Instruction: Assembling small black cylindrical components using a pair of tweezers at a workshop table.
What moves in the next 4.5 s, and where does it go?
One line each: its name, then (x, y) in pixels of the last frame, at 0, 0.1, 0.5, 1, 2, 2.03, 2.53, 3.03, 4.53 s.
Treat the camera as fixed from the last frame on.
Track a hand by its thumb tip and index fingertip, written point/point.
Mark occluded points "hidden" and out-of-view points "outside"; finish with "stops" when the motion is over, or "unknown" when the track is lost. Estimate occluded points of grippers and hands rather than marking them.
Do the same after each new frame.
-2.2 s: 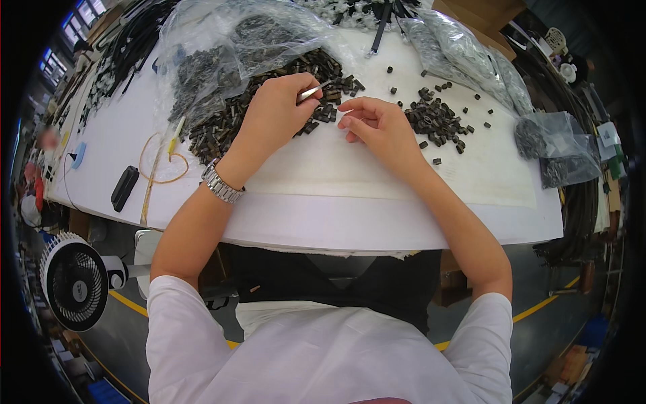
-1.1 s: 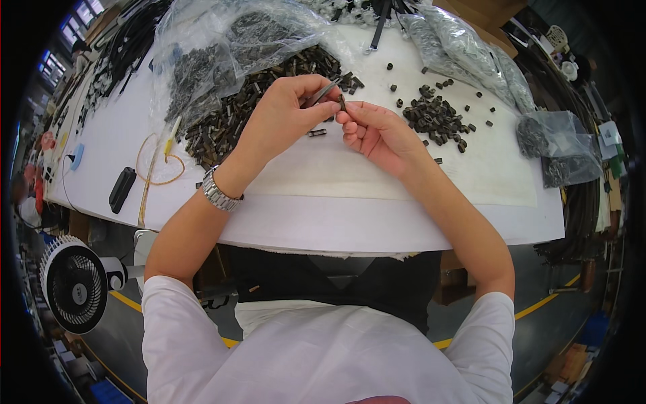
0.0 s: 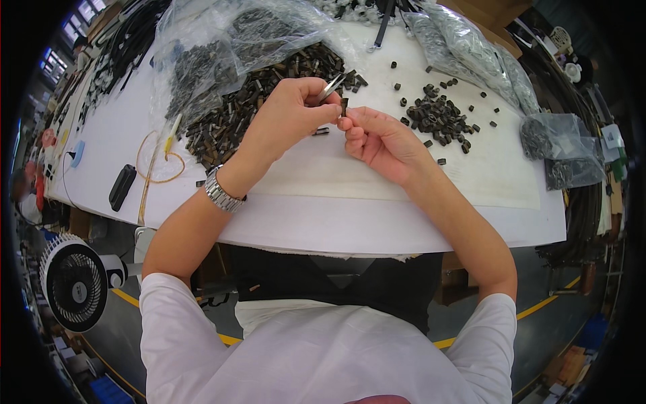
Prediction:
metal tweezers: (331, 87) (328, 90) (332, 103) (329, 100) (342, 114) (344, 114) (350, 123) (338, 111) (336, 88)
small black loop component: (344, 106) (342, 109) (342, 109) (344, 105) (348, 109) (348, 109) (351, 113) (354, 117) (349, 100)

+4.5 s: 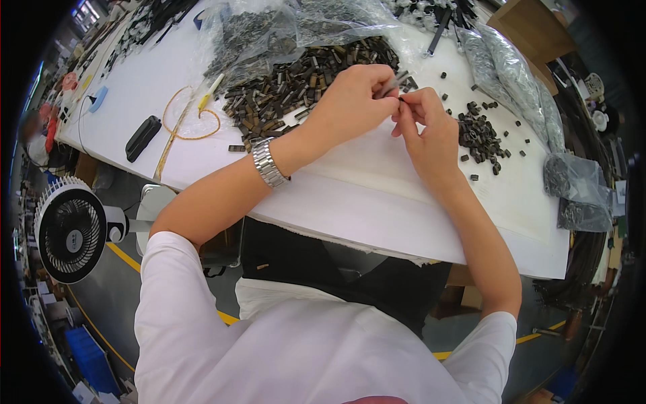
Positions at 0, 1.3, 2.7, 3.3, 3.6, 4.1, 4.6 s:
metal tweezers: (391, 85) (385, 93) (396, 96) (397, 108) stops
small black loop component: (400, 99) (405, 101) (416, 101) (420, 100) (418, 100) (411, 107) (409, 105)
left hand: (397, 103)/(388, 100) (394, 103)/(393, 93) (390, 97)/(394, 98) (396, 117)/(390, 115) (397, 120)/(389, 116) (396, 121)/(391, 115) (392, 118)/(395, 110)
right hand: (401, 106)/(406, 103) (409, 113)/(407, 101) (420, 106)/(415, 105) (423, 107)/(418, 106) (420, 107)/(417, 106) (412, 117)/(414, 114) (407, 112)/(415, 107)

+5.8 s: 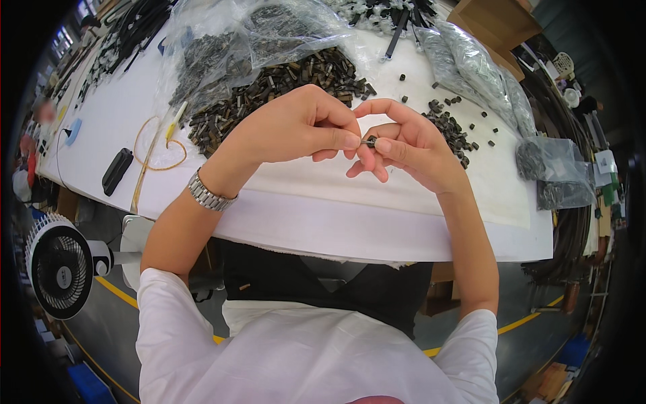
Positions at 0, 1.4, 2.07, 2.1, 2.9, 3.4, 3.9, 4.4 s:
metal tweezers: (361, 142) (349, 115) (355, 128) (355, 128) (339, 103) (346, 109) (342, 96) (343, 113)
small black loop component: (371, 142) (374, 111) (377, 127) (376, 127) (379, 119) (366, 126) stops
left hand: (354, 144)/(345, 156) (355, 117)/(349, 121) (362, 132)/(355, 140) (361, 131)/(355, 138) (359, 115)/(354, 111) (359, 122)/(352, 121) (362, 112)/(356, 118) (354, 119)/(346, 120)
right hand: (376, 144)/(355, 118) (388, 114)/(376, 108) (394, 121)/(375, 118) (394, 121)/(374, 117) (389, 121)/(383, 110) (374, 127)/(365, 115) (375, 119)/(365, 119) (374, 122)/(365, 130)

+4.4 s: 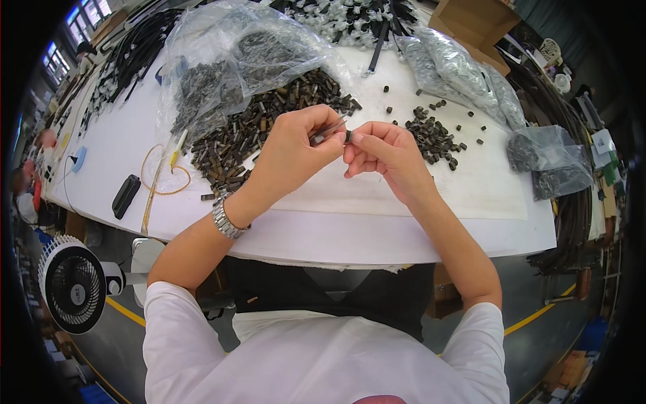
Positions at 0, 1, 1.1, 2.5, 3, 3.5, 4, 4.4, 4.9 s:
metal tweezers: (329, 129) (336, 125) (331, 124) (304, 89) (306, 90) (292, 90) (298, 86) (302, 89) (340, 102)
small black loop component: (322, 150) (322, 150) (322, 150) (322, 150) (322, 150) (322, 150) (322, 150) (315, 148) (356, 110)
left hand: (339, 134)/(332, 135) (354, 135)/(347, 139) (350, 132)/(345, 136) (314, 93)/(313, 100) (312, 95)/(308, 100) (302, 92)/(301, 97) (314, 85)/(318, 94) (315, 92)/(314, 97) (354, 111)/(351, 113)
right hand: (358, 134)/(350, 143) (364, 136)/(353, 139) (359, 133)/(349, 135) (263, 226)/(242, 210) (194, 304)/(183, 298) (185, 292)/(175, 282) (328, 186)/(320, 177) (324, 150)/(327, 145) (360, 115)/(357, 117)

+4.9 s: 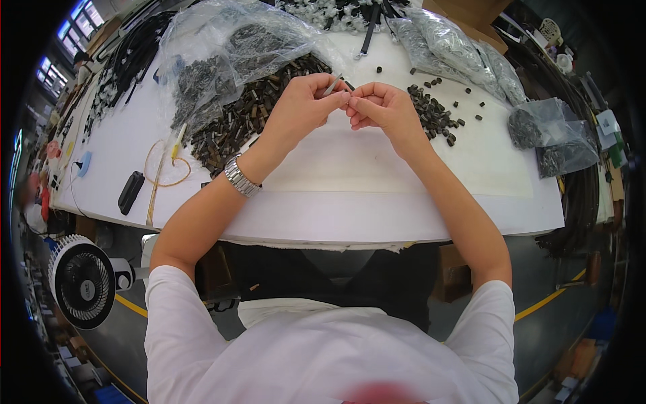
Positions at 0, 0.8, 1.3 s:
left hand: (347, 94)/(345, 97) (342, 105)/(340, 101) (341, 107)/(330, 110)

